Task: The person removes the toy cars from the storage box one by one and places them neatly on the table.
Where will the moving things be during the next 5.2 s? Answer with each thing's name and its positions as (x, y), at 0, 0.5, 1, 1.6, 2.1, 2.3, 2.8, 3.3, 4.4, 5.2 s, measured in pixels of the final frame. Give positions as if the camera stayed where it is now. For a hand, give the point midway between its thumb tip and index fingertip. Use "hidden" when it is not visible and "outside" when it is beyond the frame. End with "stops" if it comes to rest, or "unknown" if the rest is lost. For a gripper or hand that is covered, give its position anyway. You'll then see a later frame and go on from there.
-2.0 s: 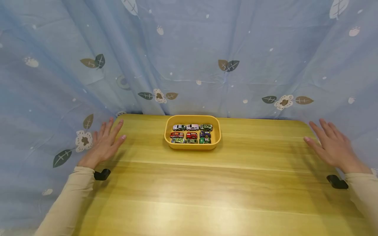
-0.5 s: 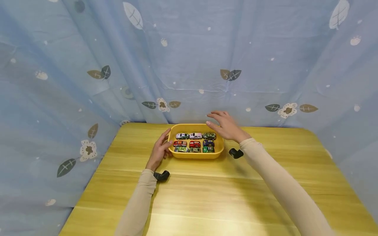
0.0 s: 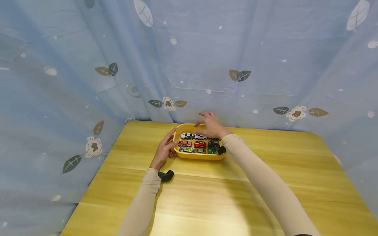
white and black toy police car: (188, 136) (188, 136) (187, 136) (187, 136) (187, 136) (189, 134) (190, 132) (198, 127) (233, 128) (243, 138)
right hand: (193, 130) (187, 133) (186, 135) (187, 137) (188, 136) (189, 134) (190, 132) (198, 127) (234, 129) (243, 138)

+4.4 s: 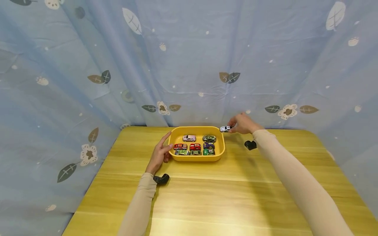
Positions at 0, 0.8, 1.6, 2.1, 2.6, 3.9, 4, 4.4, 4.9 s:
white and black toy police car: (226, 129) (236, 138) stops
right hand: (227, 130) (237, 139) (238, 140) (237, 140) (237, 140) (192, 134) (188, 136) (183, 140) (180, 145)

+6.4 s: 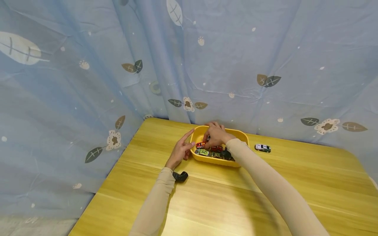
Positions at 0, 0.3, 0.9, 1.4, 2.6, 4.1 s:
red toy race car: (202, 146) (202, 145) (204, 142) (217, 138) (262, 144) (267, 157)
right hand: (203, 146) (203, 146) (205, 143) (219, 139) (262, 145) (266, 158)

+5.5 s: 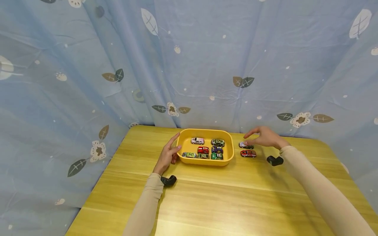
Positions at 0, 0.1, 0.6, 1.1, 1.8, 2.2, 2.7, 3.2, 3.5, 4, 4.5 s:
right hand: (243, 142) (238, 138) (212, 142) (201, 146) (192, 153) (193, 154) (194, 156) (192, 157) (192, 157) (191, 157) (192, 152)

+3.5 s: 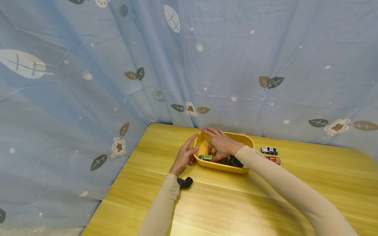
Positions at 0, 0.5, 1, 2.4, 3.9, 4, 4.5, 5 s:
lime green and gray toy car: (206, 157) (205, 158) (207, 154) (266, 154) (274, 175) stops
right hand: (209, 160) (208, 159) (210, 155) (269, 157) (277, 177) (277, 177) (275, 169) (247, 146)

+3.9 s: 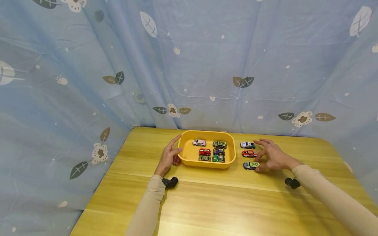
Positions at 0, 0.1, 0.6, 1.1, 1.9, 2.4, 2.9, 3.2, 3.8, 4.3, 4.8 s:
right hand: (255, 168) (255, 168) (252, 161) (227, 142) (206, 139) (202, 139) (200, 139) (200, 141) (199, 144) (200, 142) (204, 137)

